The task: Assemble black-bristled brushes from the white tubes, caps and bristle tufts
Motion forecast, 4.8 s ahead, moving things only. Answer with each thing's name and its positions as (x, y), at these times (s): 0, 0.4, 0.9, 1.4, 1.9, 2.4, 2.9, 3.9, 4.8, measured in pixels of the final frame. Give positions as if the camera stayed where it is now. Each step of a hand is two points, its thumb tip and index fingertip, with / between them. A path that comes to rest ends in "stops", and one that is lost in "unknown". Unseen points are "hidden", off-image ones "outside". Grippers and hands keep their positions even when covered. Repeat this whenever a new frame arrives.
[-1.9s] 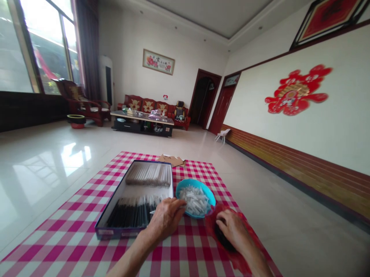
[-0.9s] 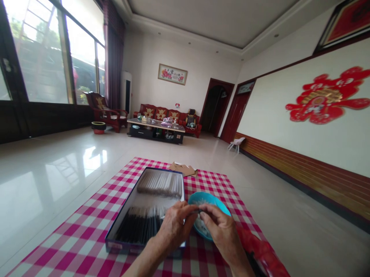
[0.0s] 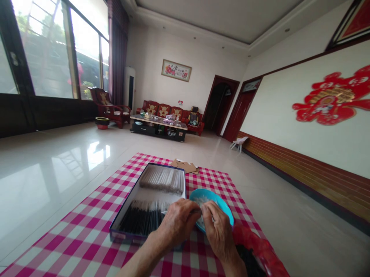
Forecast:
translucent pen tube: (197, 206) (197, 207) hidden hidden hidden hidden (196, 193) (187, 197) (191, 202)
left hand: (199, 212)/(199, 215) (195, 210)/(197, 210) (196, 211)/(197, 213) (196, 213)/(197, 215) (196, 213)/(197, 214) (195, 212)/(196, 214) (187, 193)/(189, 204) (192, 197)/(193, 195) (197, 202)/(198, 201)
right hand: (203, 206)/(200, 213) (204, 209)/(201, 209) (205, 205)/(201, 213) (202, 206)/(199, 213) (202, 207)/(199, 214) (201, 207)/(199, 217) (215, 200)/(210, 209) unknown

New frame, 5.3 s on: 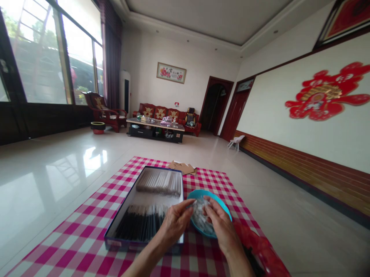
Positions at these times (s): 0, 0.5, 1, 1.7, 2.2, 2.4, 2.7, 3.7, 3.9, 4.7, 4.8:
shallow dark blue box of pen parts: (150, 206) (150, 206) (150, 206) (150, 206) (150, 206) (150, 206) (150, 206) (155, 185) (154, 184) (148, 192) (148, 193)
translucent pen tube: (193, 204) (193, 205) (191, 206) (183, 213) (186, 210) (184, 209) (178, 207) hidden hidden hidden hidden
clear pen cap: (203, 204) (202, 202) (199, 203) (201, 206) (199, 204) (198, 204) (189, 200) hidden hidden hidden hidden
left hand: (194, 206)/(197, 203) (195, 211)/(201, 207) (193, 211)/(198, 211) (197, 211)/(200, 221) (194, 211)/(192, 227) (193, 211)/(192, 224) (184, 211)/(182, 216) (125, 199)/(131, 202) (123, 196)/(130, 199) (125, 206)/(132, 207) (130, 206)/(136, 208)
right hand: (206, 205)/(204, 198) (204, 202)/(204, 198) (201, 202)/(201, 199) (205, 206)/(203, 200) (202, 204)/(200, 199) (200, 204)/(199, 199) (211, 198)/(212, 190) (207, 201)/(204, 197) (205, 202)/(202, 198) (204, 232)/(200, 226) (204, 229)/(199, 225)

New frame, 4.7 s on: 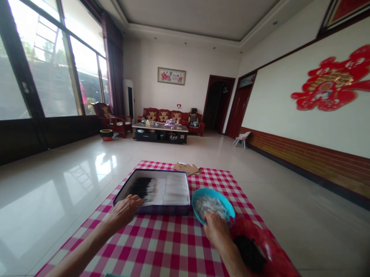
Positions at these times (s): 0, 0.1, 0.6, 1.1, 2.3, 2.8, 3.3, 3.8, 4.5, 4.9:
shallow dark blue box of pen parts: (156, 192) (155, 192) (152, 195) (143, 204) stops
turquoise bowl of clear caps: (213, 208) (213, 207) (221, 199) (226, 201) stops
translucent pen tube: hidden hidden hidden hidden (201, 223) (196, 212) stops
left hand: (136, 204)/(143, 206) (141, 204)/(147, 207) (141, 210)/(142, 217) (141, 218)/(145, 219) (181, 217)/(185, 211) (178, 226)/(177, 232) (177, 228)/(175, 236) (166, 211)/(169, 209) (163, 209)/(165, 208) (167, 210)/(165, 211)
right hand: (208, 226)/(204, 221) (208, 223)/(204, 220) (221, 211)/(216, 213) (221, 212)/(216, 210) (215, 223)/(209, 227) (201, 223)/(193, 221) (203, 221)/(194, 213) (199, 236)/(193, 224) (199, 235)/(192, 224) (200, 231)/(194, 221)

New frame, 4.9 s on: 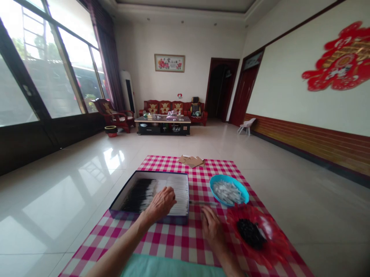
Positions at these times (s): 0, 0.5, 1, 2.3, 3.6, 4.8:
translucent pen tube: hidden (190, 222) hidden (198, 224) (197, 222) (206, 238)
thin black pen refill: hidden hidden (153, 192) (175, 214) (194, 222) hidden
left hand: (176, 201)/(174, 202) (184, 222)/(184, 223) (166, 203)/(166, 204) (165, 201)/(163, 203) (184, 220)/(185, 216) (207, 241)/(211, 236)
right hand: (206, 217)/(201, 209) (197, 222)/(196, 219) unknown

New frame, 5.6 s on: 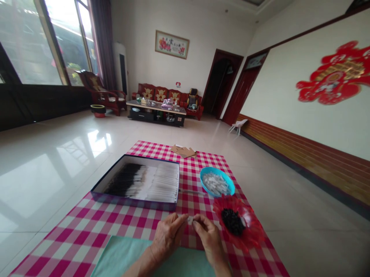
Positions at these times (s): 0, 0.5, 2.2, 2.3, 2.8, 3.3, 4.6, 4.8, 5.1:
left hand: (184, 223)/(189, 216) (185, 224)/(190, 220) (185, 224)/(184, 228) (185, 224)/(184, 227) (186, 226)/(184, 230) stops
right hand: (194, 221)/(194, 218) (195, 223)/(193, 218) (197, 222)/(192, 219) (197, 222)/(192, 219) (196, 220)/(192, 228) (196, 221)/(193, 230) (194, 223)/(190, 226) stops

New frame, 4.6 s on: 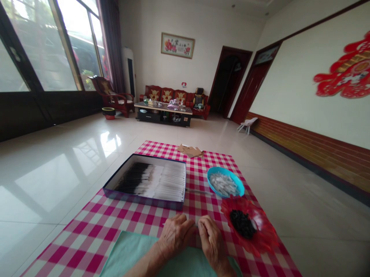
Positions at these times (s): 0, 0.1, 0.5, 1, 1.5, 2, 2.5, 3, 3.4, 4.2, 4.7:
translucent pen tube: (195, 225) (196, 225) (197, 227) (193, 213) (191, 216) (201, 218) (201, 219) (201, 219) (199, 217) (199, 216) (198, 211)
clear pen cap: hidden hidden hidden hidden hidden hidden hidden hidden hidden (219, 182) (210, 200)
left hand: (193, 227)/(191, 230) (193, 227)/(191, 231) (196, 228)/(193, 232) (192, 221)/(192, 217) (189, 213)/(194, 211) (198, 220)/(201, 213) (196, 222)/(202, 216) (196, 222)/(202, 217) (195, 221)/(200, 214) (193, 220)/(200, 214) (194, 218)/(199, 209)
right hand: (201, 223)/(197, 226) (201, 222)/(198, 228) (201, 223)/(196, 225) (212, 219)/(204, 222) (207, 215)/(202, 236) (212, 223)/(204, 223) (240, 221)/(232, 217) (231, 212)/(230, 212) (230, 215)/(227, 211) (217, 183)/(217, 179) (210, 202)/(206, 198)

